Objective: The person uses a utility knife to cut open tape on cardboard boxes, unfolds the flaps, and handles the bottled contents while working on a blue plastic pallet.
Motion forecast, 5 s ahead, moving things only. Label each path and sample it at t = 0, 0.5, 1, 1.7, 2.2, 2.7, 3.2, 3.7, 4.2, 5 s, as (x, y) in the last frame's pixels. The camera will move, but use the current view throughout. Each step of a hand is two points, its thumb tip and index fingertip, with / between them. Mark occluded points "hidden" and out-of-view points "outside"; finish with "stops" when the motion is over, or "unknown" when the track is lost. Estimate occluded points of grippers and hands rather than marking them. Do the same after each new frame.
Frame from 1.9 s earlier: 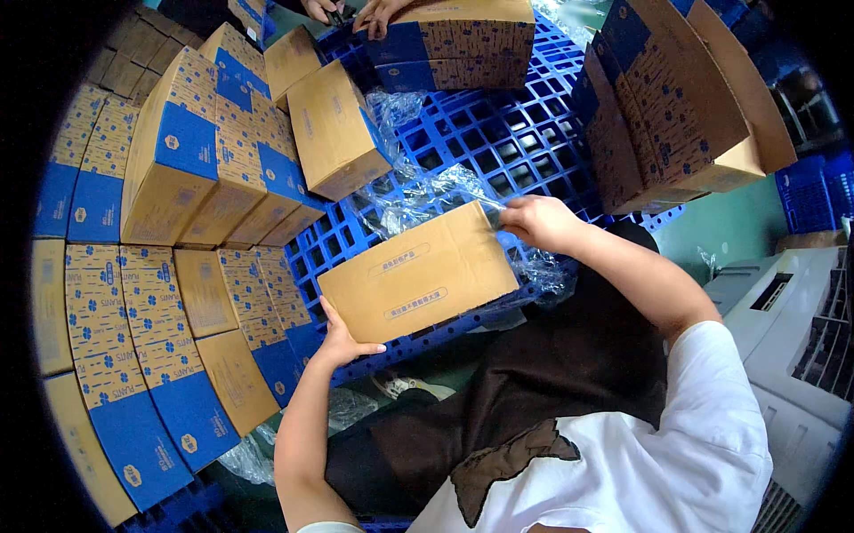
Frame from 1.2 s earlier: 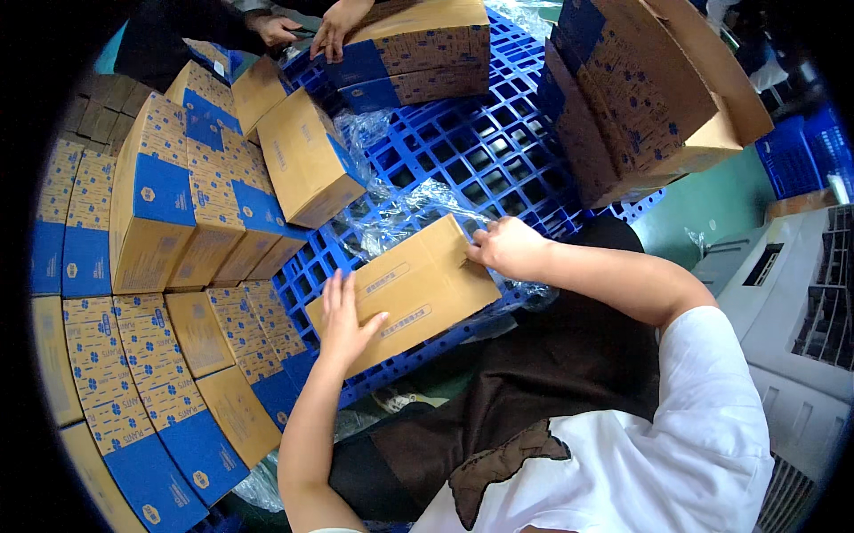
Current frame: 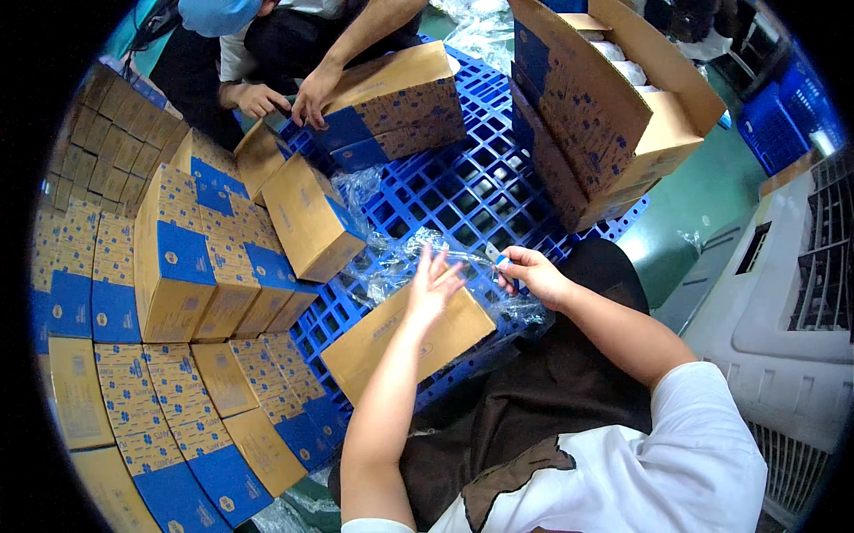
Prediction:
blue and white utility knife: (500, 263) (491, 290) (481, 292) (488, 289) hidden hidden hidden hidden hidden hidden
tan and blue cardboard box: (407, 336) (406, 332) (407, 338) (405, 332) (396, 348) (401, 345) (396, 343) (388, 356) (408, 333) hidden
left hand: (449, 273)/(431, 246) (445, 304)/(460, 292) (469, 315)/(461, 292) (375, 355)/(363, 316) (418, 366)/(400, 336) (414, 338)/(400, 321) (412, 323)/(405, 314) (428, 366)/(425, 366) (413, 386)/(416, 384) unknown
right hand: (497, 264)/(494, 269) (469, 319)/(488, 284) (464, 325)/(483, 287) (464, 318)/(481, 288) (432, 245)/(431, 234) (350, 377)/(352, 378) (353, 378)/(351, 378) (358, 340)/(327, 324) (414, 279)/(412, 272) unknown

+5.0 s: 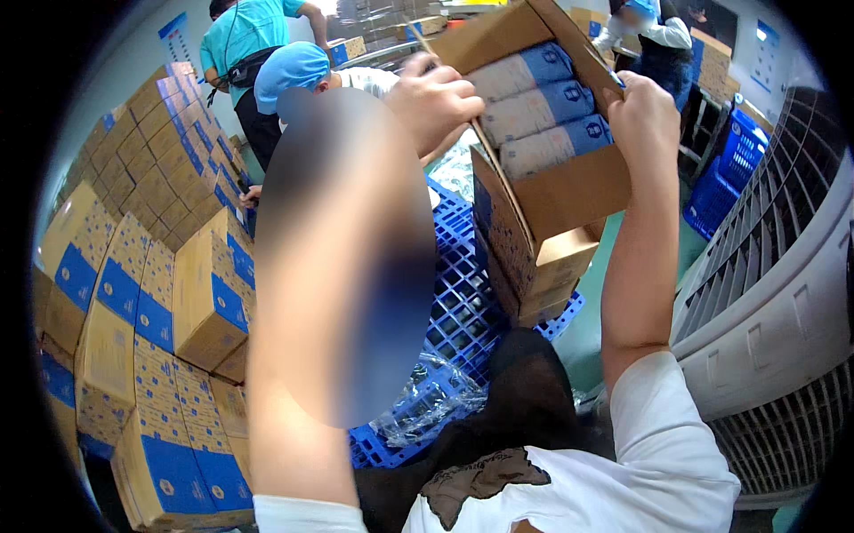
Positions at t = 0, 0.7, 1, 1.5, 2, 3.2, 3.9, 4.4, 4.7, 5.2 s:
blue and white utility knife: (619, 81) (581, 76) (568, 75) (548, 74) (328, 312) (385, 377) (373, 379) (354, 346) (384, 336) (412, 298)
tan and blue cardboard box: (540, 120) (526, 178) (539, 196) (530, 184) stops
tan and blue cardboard box: (312, 312) (312, 312) (312, 312) (312, 312) (312, 312) (312, 312) (312, 312) (337, 338) (339, 340) (368, 338)
clear plastic wrap: (430, 400) (430, 400) (430, 400) (430, 400) (430, 400) (430, 400) (377, 382) (405, 394) (406, 412) (406, 412)
left hand: (458, 117)/(466, 113) (460, 140)/(458, 133) (546, 268)/(516, 239) (440, 424)/(435, 395) (398, 427)/(377, 400) (350, 358)/(330, 381) (393, 412)/(401, 415) (435, 424)/(432, 427) (344, 392)/(335, 398) (389, 371)/(356, 373)
right hand: (607, 92)/(616, 87) (567, 133)/(568, 131) (556, 156)/(555, 159) (534, 88)/(544, 90) (318, 317)/(320, 317) (389, 379)/(385, 370) (377, 384)/(379, 380) (365, 341)/(350, 327) (376, 339)/(372, 328) (402, 306)/(411, 314)

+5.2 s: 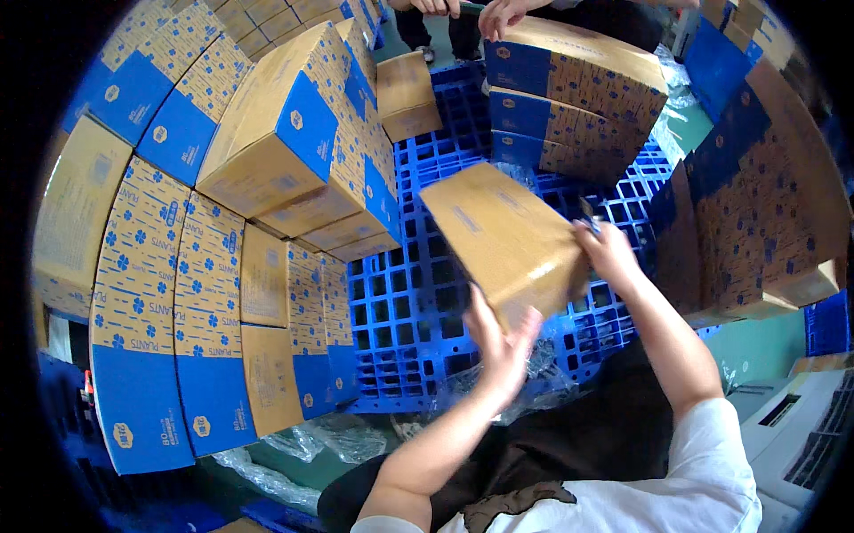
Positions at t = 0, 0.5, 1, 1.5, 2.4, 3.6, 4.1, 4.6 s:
blue and white utility knife: (591, 223) (534, 249) (541, 207) (608, 208) (581, 243) (616, 295) (630, 263) (626, 283)
tan and blue cardboard box: (507, 244) (578, 265) (609, 250) (603, 241) (533, 298) (546, 333) (553, 330) (555, 329)
clear plastic wrap: (527, 373) (525, 359) (450, 342) (393, 326) (379, 315) (405, 332) (379, 318) (457, 248)
left hand: (531, 315)/(474, 287) (539, 379)/(527, 335) (423, 391)/(420, 390) (351, 395)/(348, 368) (446, 404)/(435, 363) (387, 426)/(388, 414) (294, 459)/(294, 452) (450, 416)/(423, 371)
right hand: (576, 227)/(577, 240) (543, 254)/(533, 232) (551, 198)/(549, 193) (612, 216)/(606, 195) (589, 248)/(584, 223) (615, 298)/(607, 267) (624, 262)/(623, 265) (617, 284)/(613, 287)

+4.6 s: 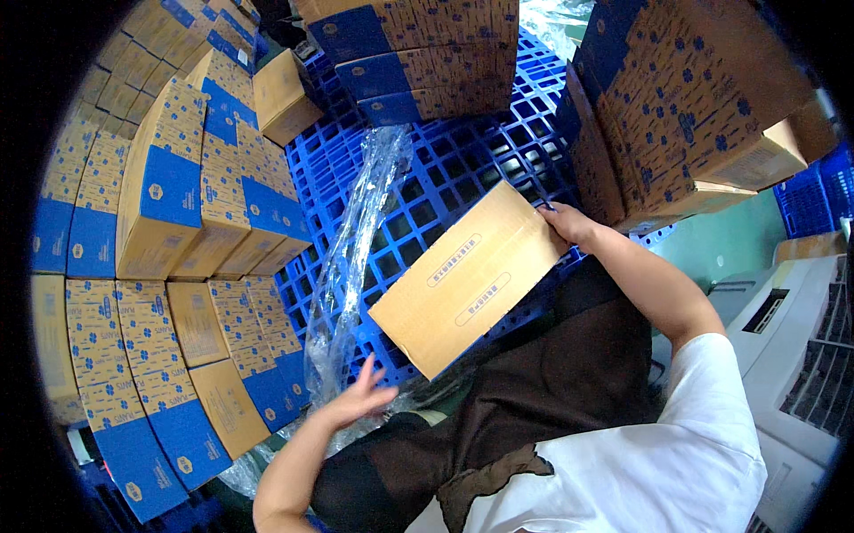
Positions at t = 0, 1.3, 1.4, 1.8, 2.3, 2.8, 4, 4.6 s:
blue and white utility knife: (547, 207) (526, 210) (525, 211) (545, 199) (520, 218) hidden (507, 182) (489, 152)
tan and blue cardboard box: (468, 278) (440, 258) (437, 256) (437, 256) (437, 256) (437, 255) (490, 275) (481, 267)
right hand: (535, 210)/(536, 214) (529, 213)/(528, 218) (529, 216)/(529, 222) (541, 207)/(543, 206) (541, 221)/(531, 216) (551, 222)/(546, 214) (511, 187)/(512, 166) (483, 149)/(484, 150)

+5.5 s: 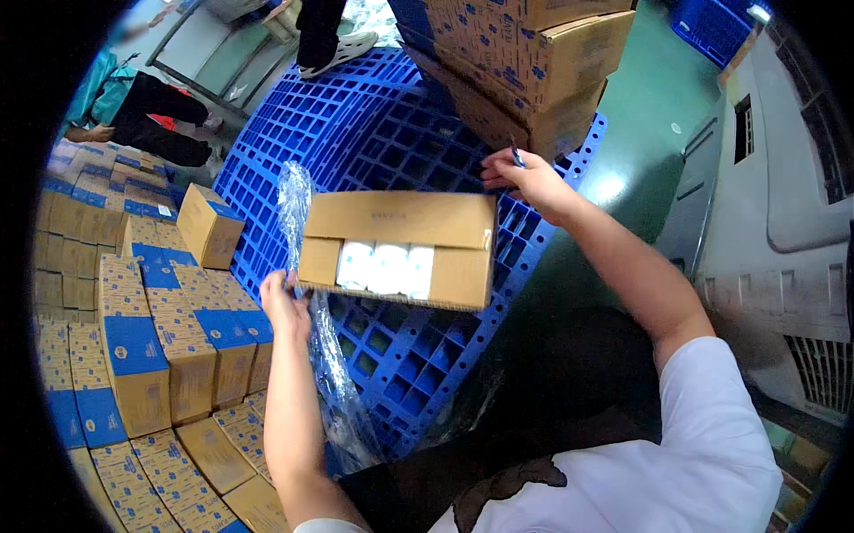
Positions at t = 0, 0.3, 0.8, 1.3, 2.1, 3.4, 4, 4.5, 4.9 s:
blue and white utility knife: (518, 159) (507, 232) (496, 242) (503, 180) (391, 140) (323, 138) (164, 311) (236, 305) (317, 298)
tan and blue cardboard box: (398, 249) (386, 236) (387, 236) (386, 239) (421, 162) (432, 150) stops
tan and blue cardboard box: (133, 346) (133, 346) (133, 346) (133, 346) (133, 346) (133, 346) (138, 340) (132, 346) (194, 332)
left hand: (282, 270)/(279, 268) (383, 241)/(394, 179) (384, 215)/(400, 182) (353, 217)/(325, 185) (421, 168)/(411, 159) unknown
right hand: (492, 158)/(483, 164) (500, 220)/(499, 234) (493, 231)/(492, 238) (475, 219)/(484, 184) (391, 155)/(391, 124) (322, 165)/(311, 152) (134, 340)/(179, 305) (119, 335)/(151, 302) (223, 309)/(278, 275)

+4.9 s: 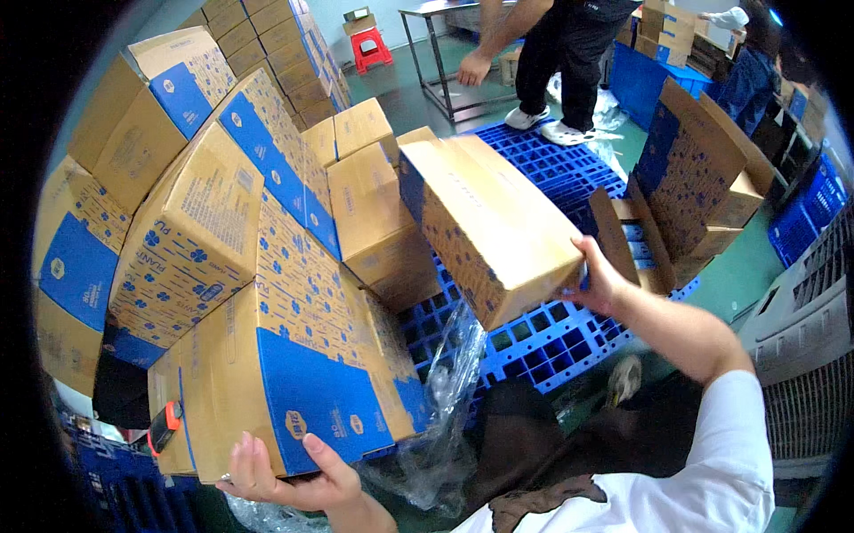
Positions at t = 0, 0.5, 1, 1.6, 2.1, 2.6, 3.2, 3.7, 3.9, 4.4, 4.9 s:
blue and white utility knife: (546, 273) (595, 312) (579, 267) (585, 318) (584, 315) (585, 318) (584, 322) (569, 297) (564, 288) (550, 265) (572, 283)
tan and blue cardboard box: (491, 227) (534, 315) (530, 321) (510, 334) (509, 335) (509, 336) (509, 337) (508, 333) (506, 334) (529, 334) (557, 327)
left hand: (305, 441)/(253, 442) (387, 479)/(381, 493) (501, 346)/(474, 350) (468, 313)/(440, 299) (467, 313)/(439, 299) (469, 312)/(439, 298) (468, 311)/(435, 298) (468, 309)/(438, 297) (465, 310)/(435, 297) (498, 374)/(495, 371) (536, 282)/(529, 255)
right hand: (575, 236)/(562, 245) (576, 317)/(582, 317) (572, 276)/(577, 273) (585, 321)/(586, 326) (585, 315)/(585, 322) (585, 327)/(587, 335) (592, 325)/(589, 323) (591, 330)/(593, 330) (591, 328)/(593, 342) (548, 270)/(546, 276) (573, 287)/(569, 279)

